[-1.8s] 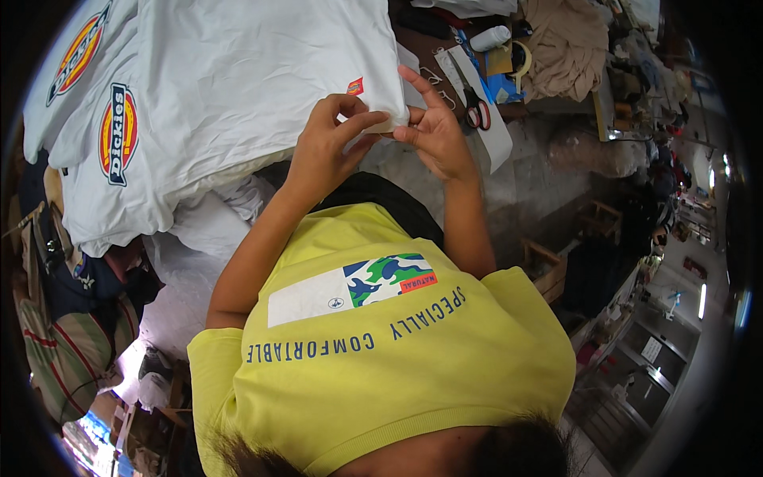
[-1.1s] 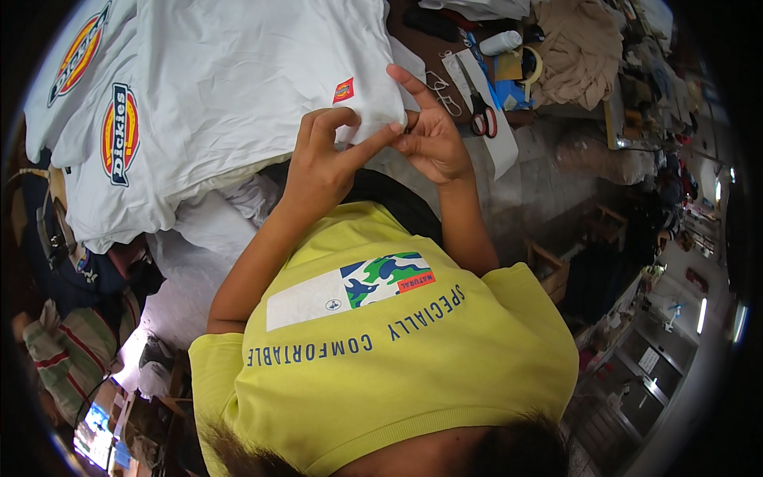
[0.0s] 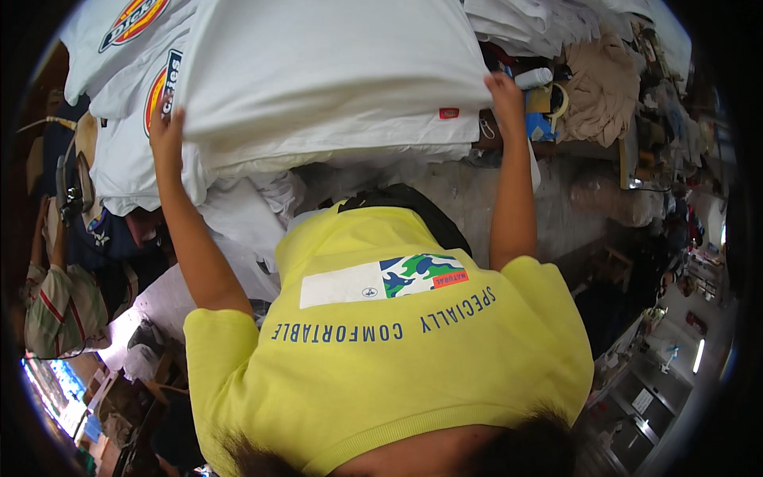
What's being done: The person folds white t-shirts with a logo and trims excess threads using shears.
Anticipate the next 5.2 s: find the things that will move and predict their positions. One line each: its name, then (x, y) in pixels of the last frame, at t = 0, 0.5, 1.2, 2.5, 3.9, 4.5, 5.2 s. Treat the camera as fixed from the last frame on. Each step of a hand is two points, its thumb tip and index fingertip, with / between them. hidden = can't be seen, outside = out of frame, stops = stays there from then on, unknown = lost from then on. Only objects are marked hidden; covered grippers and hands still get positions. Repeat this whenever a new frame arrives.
white Dickies logo tank top: (334, 69) (343, 131) (340, 125) (335, 131) (344, 135) (345, 138) (347, 142)
left hand: (184, 107)/(175, 95) (249, 230)/(241, 220) (228, 179)/(218, 176) (292, 88)/(290, 75) (233, 34)/(255, 36) (241, 185)/(235, 173) (236, 188)/(235, 184)
right hand: (484, 80)/(484, 83) (442, 214)/(442, 213) (456, 143)/(457, 126) (412, 13)/(377, 22) (438, 20)/(422, 22) (454, 180)/(455, 167) (460, 175)/(463, 171)

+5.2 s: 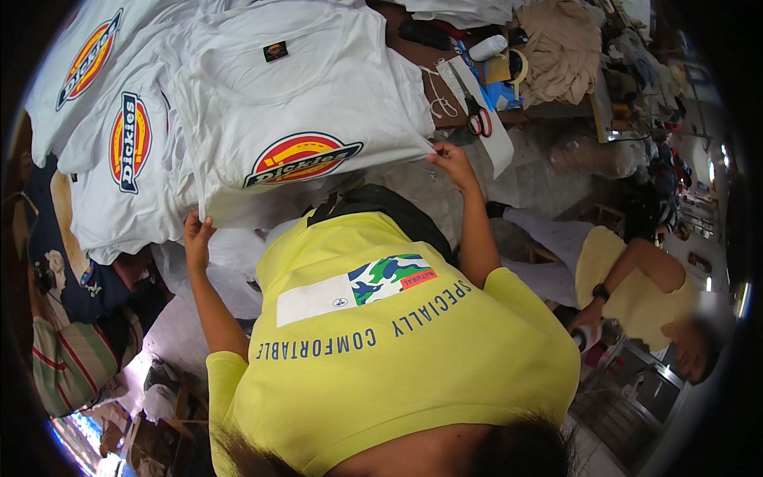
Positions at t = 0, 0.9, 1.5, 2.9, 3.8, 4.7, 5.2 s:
white Dickies logo tank top: (306, 149) (318, 165) (301, 141) (305, 136) (307, 140) (311, 146) (327, 144)
left hand: (210, 218)/(208, 214) (208, 236)/(204, 234) (261, 149)/(253, 123) (205, 61)/(195, 66) (199, 218)/(198, 216) (205, 156)/(199, 154) (371, 38)/(367, 19)
right hand: (427, 158)/(430, 154) (458, 156)/(466, 150) (345, 139)/(335, 110) (346, 24)/(359, 19) (436, 145)/(436, 139) (430, 157)/(429, 148) (420, 160)/(419, 159)

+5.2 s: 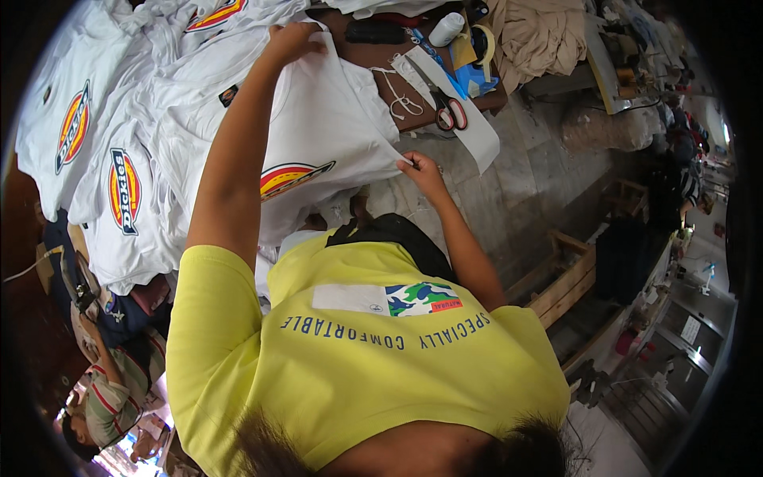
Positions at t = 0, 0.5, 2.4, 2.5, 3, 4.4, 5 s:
white Dickies logo tank top: (298, 165) (302, 162) (263, 175) (264, 173) (264, 181) (271, 173) (278, 160)
left hand: (322, 48)/(316, 29) (266, 42)/(277, 33) (218, 241)/(206, 236) (223, 239)/(211, 234) (259, 255)/(247, 252) (187, 232)/(171, 228) (164, 109)/(163, 112)
right hand: (397, 164)/(397, 163) (397, 169)/(405, 162) (175, 126)/(167, 121) (166, 129)/(157, 124) (232, 93)/(225, 92) (260, 69)/(248, 51) (295, 33)/(305, 23)

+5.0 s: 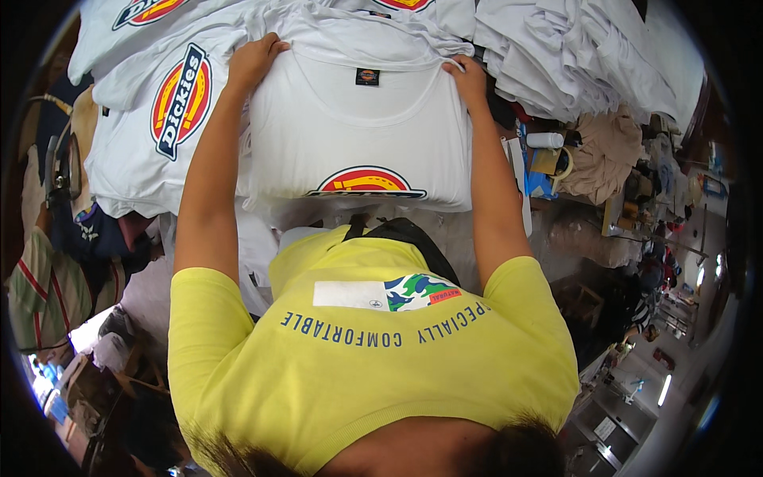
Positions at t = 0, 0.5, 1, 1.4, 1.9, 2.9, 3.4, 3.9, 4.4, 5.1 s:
white Dickies logo tank top: (364, 165) (367, 168) (370, 176) (371, 172) (373, 173) (372, 165) (371, 167) (363, 165) (375, 165) (401, 185)
left hand: (284, 42)/(277, 43) (281, 53)/(278, 49) (283, 184)/(294, 169) (341, 176)/(338, 143) (268, 117)/(270, 107) (279, 72)/(274, 79) (286, 83)/(296, 85) (250, 28)/(285, 41) (298, 73)/(336, 73) (410, 219)/(392, 149)
right hand: (441, 66)/(450, 62) (460, 78)/(466, 72) (441, 176)/(437, 158) (403, 167)/(414, 139) (460, 131)/(459, 120) (470, 97)/(469, 96) (480, 79)/(459, 80) (478, 57)/(450, 64) (475, 92)/(431, 80) (431, 207)/(408, 172)

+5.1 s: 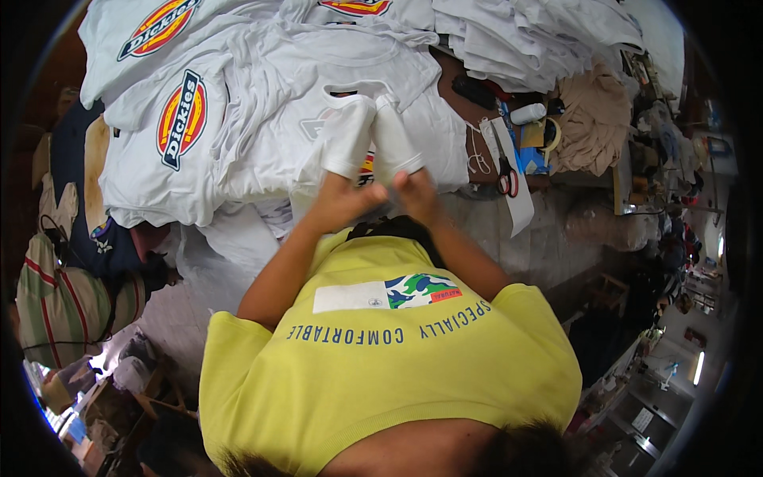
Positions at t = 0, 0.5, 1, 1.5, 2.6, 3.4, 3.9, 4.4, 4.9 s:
white Dickies logo tank top: (370, 161) (340, 159) (360, 7) (350, 138) (348, 133) (388, 237) (332, 243) (360, 151) (327, 123)
right hand: (398, 174)/(378, 151) outside/(537, 2) (648, 41)/(646, 16) (458, 231)/(455, 214) (442, 238)/(435, 206) (606, 310)/(607, 290) (576, 90)/(557, 76) (463, 202)/(459, 187) (517, 125)/(514, 99)

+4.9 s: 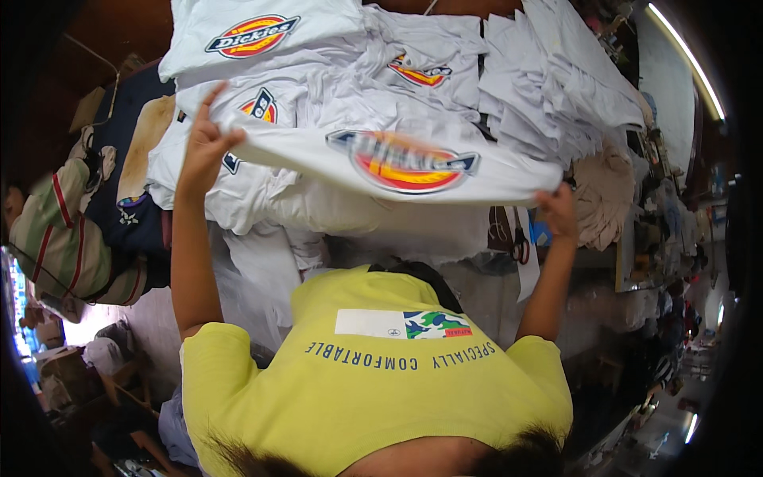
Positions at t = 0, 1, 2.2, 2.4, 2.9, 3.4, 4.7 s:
white Dickies logo tank top: (399, 165) outside (264, 21) (264, 21) (264, 21) hidden hidden
inside-out white Dickies tank top: (399, 227) (399, 227) (396, 182) (411, 196) (417, 242) (371, 163) (369, 163)
right hand: (534, 195)/(533, 174) outside (491, 204)/(497, 200) (542, 226)/(548, 220) (590, 258)/(600, 252) (517, 81)/(531, 69) (461, 234)/(476, 220)

